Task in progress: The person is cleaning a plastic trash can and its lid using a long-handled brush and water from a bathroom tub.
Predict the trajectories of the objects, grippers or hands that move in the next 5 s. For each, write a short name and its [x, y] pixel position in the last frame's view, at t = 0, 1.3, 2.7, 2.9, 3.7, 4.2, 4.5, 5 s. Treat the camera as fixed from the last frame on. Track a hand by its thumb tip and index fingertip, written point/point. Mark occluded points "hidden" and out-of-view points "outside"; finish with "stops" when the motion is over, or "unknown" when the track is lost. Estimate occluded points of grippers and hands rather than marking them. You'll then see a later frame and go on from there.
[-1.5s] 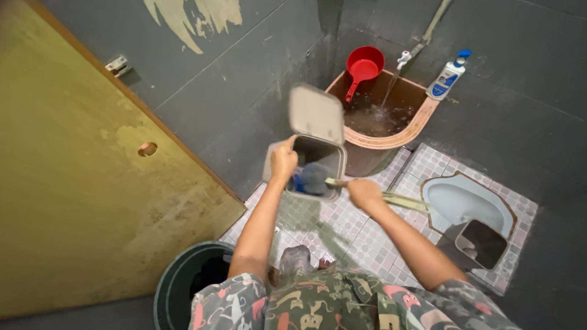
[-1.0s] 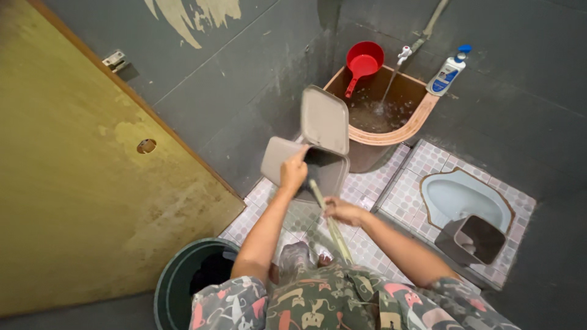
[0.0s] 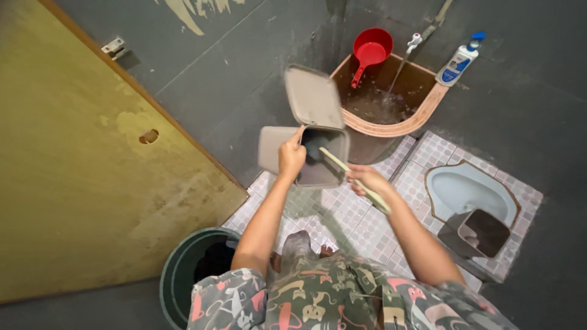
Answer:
beige trash can with hinged lid: [310, 148] [314, 148] [320, 141] [327, 144] [310, 141] [315, 151] [308, 134] [329, 127]
long-handled scrub brush: [349, 171] [337, 201] [345, 196] [339, 188] [351, 178] [330, 180] [346, 173] [341, 161]
left hand: [298, 148]/[302, 127] [309, 154]/[319, 136] [314, 144]/[323, 126] [311, 141]/[313, 120] [306, 151]/[318, 134] [299, 150]/[309, 131] [293, 142]/[300, 123] [299, 119]/[295, 105]
right hand: [348, 174]/[342, 167] [336, 205]/[329, 190] [342, 198]/[336, 184] [335, 190]/[332, 173] [351, 181]/[344, 166] [325, 178]/[323, 166] [346, 178]/[340, 163] [345, 173]/[343, 159]

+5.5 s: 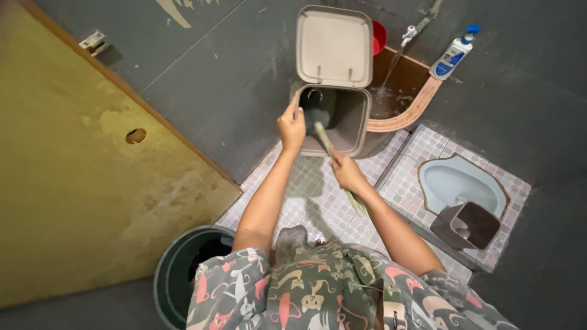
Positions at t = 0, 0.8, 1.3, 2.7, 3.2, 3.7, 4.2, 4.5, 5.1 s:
beige trash can with hinged lid: [330, 112] [348, 114] [374, 101] [381, 98] [379, 97] [377, 95] [372, 98] [377, 99] [377, 71]
long-handled scrub brush: [332, 154] [354, 155] [387, 117] [392, 107] [385, 96] [382, 102] [393, 93] [376, 99] [396, 79]
left hand: [299, 111]/[295, 95] [320, 113]/[318, 99] [351, 104]/[347, 93] [369, 114]/[372, 115] [362, 113]/[366, 111] [361, 107]/[366, 108] [357, 114]/[360, 116] [360, 109]/[358, 106] [358, 90]/[356, 85]
right hand: [330, 162]/[328, 146] [352, 161]/[348, 148] [400, 116]/[389, 116] [388, 107]/[390, 109] [380, 96]/[381, 101] [376, 102]/[379, 107] [393, 80]/[387, 92] [374, 91]/[373, 96] [392, 81]/[390, 74]

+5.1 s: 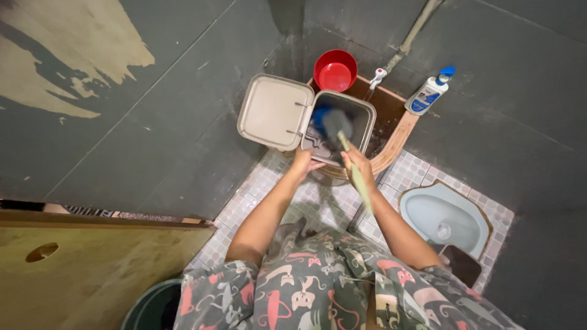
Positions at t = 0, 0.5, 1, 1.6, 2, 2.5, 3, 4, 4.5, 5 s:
beige trash can with hinged lid: [334, 128] [351, 120] [349, 113] [342, 104] [345, 103] [344, 106] [343, 124] [338, 155] [335, 153] [337, 159]
long-handled scrub brush: [349, 153] [341, 154] [353, 142] [345, 142] [335, 142] [344, 133] [340, 153] [331, 172] [330, 154] [331, 162]
left hand: [314, 151]/[313, 143] [320, 149]/[317, 134] [321, 142]/[321, 130] [315, 137]/[312, 122] [319, 137]/[315, 125] [317, 141]/[311, 127] [318, 156]/[318, 145] [320, 178]/[326, 179] stops
right hand: [344, 156]/[342, 146] [331, 150]/[340, 147] [343, 134]/[343, 134] [338, 136]/[333, 125] [329, 130]/[328, 120] [338, 114]/[333, 112] [336, 142]/[332, 140] [329, 178]/[331, 177] [328, 152]/[328, 155] [324, 159]/[327, 163]

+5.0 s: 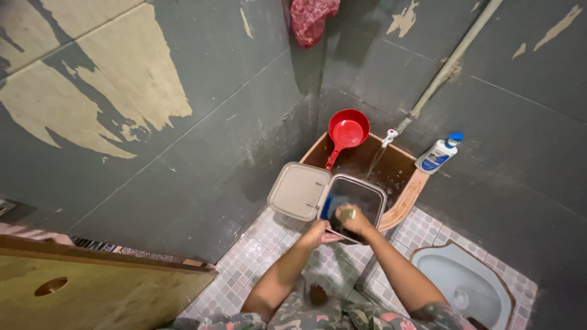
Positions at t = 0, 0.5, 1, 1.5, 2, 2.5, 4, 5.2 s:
long-handled scrub brush: [343, 212] [348, 206] [344, 213] [344, 218] [349, 211] [346, 223] [340, 227] [336, 225]
right hand: [337, 208]/[339, 212] [344, 208]/[345, 212] [342, 211]/[344, 215] [340, 216]/[341, 219] [347, 210]/[347, 213] [343, 221]/[344, 223] [339, 229]/[341, 229] [338, 231]/[339, 228]

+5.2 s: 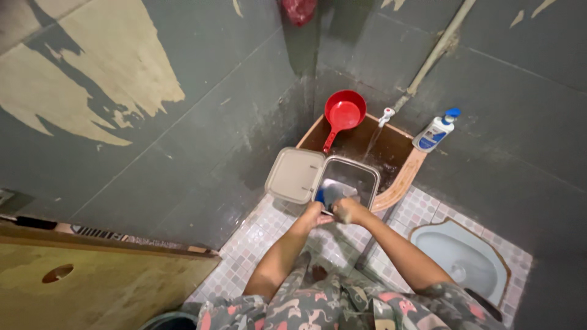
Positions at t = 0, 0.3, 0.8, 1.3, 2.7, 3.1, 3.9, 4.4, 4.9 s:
long-handled scrub brush: [334, 204] [339, 201] [344, 196] [341, 196] [339, 200] [345, 192] [339, 202] [344, 193] [345, 198]
right hand: [335, 210]/[336, 207] [336, 214]/[341, 209] [341, 205]/[341, 201] [338, 196]/[338, 197] [338, 202]/[338, 202] [342, 193]/[341, 196] [339, 203]/[340, 204] [340, 193]/[340, 197] [340, 198]/[339, 201]

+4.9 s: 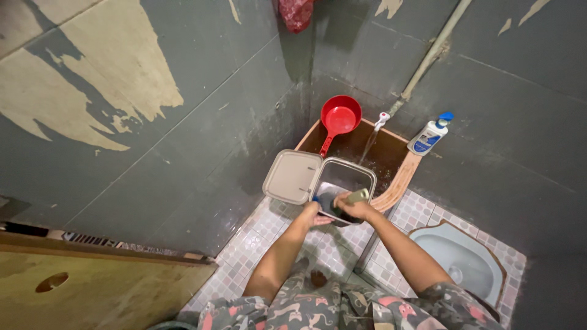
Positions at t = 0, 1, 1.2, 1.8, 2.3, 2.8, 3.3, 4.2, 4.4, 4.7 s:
long-handled scrub brush: [343, 200] [346, 193] [341, 196] [330, 192] [332, 184] [349, 182] [331, 205] [337, 199] stops
right hand: [338, 200]/[337, 203] [342, 199]/[341, 202] [341, 199]/[342, 199] [325, 197]/[324, 198] [326, 186]/[325, 189] [349, 178]/[347, 180] [334, 207]/[334, 207] [335, 198]/[336, 199] stops

